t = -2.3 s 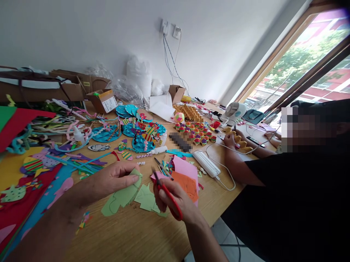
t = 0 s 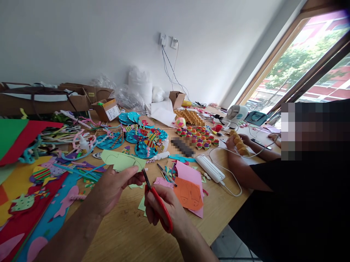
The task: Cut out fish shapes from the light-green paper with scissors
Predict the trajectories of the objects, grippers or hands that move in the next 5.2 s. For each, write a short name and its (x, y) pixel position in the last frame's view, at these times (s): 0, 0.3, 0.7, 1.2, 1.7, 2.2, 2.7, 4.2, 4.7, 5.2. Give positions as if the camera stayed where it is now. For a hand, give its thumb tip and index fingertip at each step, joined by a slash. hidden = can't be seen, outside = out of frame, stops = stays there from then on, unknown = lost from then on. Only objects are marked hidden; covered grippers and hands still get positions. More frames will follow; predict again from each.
light-green paper with fish outline: (123, 161) (126, 162) (126, 162) (126, 162) (128, 163) (128, 162) (129, 163) (131, 165) (132, 164) (132, 167)
left hand: (143, 168)/(144, 172) (145, 170)/(145, 175) (145, 170)/(145, 175) (145, 170)/(145, 175) (145, 172)/(145, 176) (144, 173)/(146, 178) (144, 173)/(146, 178) (145, 173)/(148, 180) (145, 171)/(146, 178) (144, 174)/(142, 181)
right hand: (141, 191)/(147, 207) (143, 189)/(147, 206) (142, 189)/(149, 206) (144, 190)/(152, 208) (143, 191)/(153, 208) (145, 196)/(152, 209) (143, 196)/(152, 210) (143, 191)/(153, 208) (143, 193)/(154, 209) (143, 196)/(154, 211)

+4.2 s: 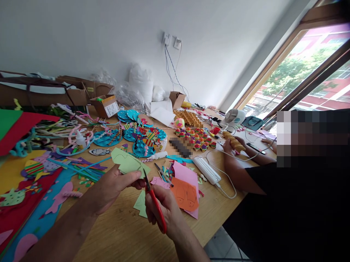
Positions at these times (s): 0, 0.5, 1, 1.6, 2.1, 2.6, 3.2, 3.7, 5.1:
light-green paper with fish outline: (129, 163) (131, 162) (130, 165) (129, 165) (129, 167) (129, 166) (129, 167) (129, 166) (136, 171)
left hand: (143, 172)/(146, 179) (143, 170)/(144, 177) (142, 172)/(140, 180) (140, 172)/(138, 180) (140, 174)/(139, 182) (139, 173)/(137, 181) (139, 174)/(137, 181) (141, 168)/(137, 171) (144, 172)/(143, 176)
right hand: (141, 190)/(150, 208) (141, 192)/(151, 208) (140, 195)/(151, 211) (139, 198)/(149, 213) (139, 199)/(149, 214) (139, 198)/(151, 213) (140, 200)/(151, 214) (138, 196)/(147, 211) (146, 191)/(141, 208)

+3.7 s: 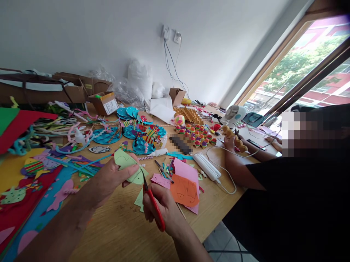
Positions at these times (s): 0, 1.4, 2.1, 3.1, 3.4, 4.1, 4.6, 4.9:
light-green paper with fish outline: (129, 163) (136, 168) (137, 169) (137, 169) (136, 170) (134, 171) stops
left hand: (141, 165)/(137, 168) (144, 169)/(143, 173) (146, 170)/(145, 171) (146, 171)/(146, 172) (144, 173)/(144, 174) (142, 174)/(140, 176) (141, 177)/(140, 178) (141, 178)/(138, 180)
right hand: (139, 192)/(147, 208) (146, 187)/(141, 204) (148, 188)/(144, 204) (149, 189)/(146, 207) (147, 191)/(149, 210) (141, 193)/(147, 211) (142, 194)/(149, 211) (140, 199)/(151, 213)

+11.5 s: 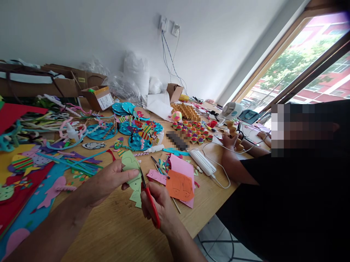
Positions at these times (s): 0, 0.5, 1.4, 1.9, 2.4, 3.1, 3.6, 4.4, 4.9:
light-green paper with fish outline: (132, 167) (133, 168) (131, 170) (131, 172) (131, 175) (131, 176) (133, 176) stops
right hand: (136, 190)/(144, 205) (136, 190)/(143, 205) (136, 192)/(145, 207) (136, 193)/(146, 208) (137, 195)/(145, 208) (138, 198)/(145, 209) (135, 190)/(143, 206) (137, 193)/(144, 206) (138, 192)/(147, 206)

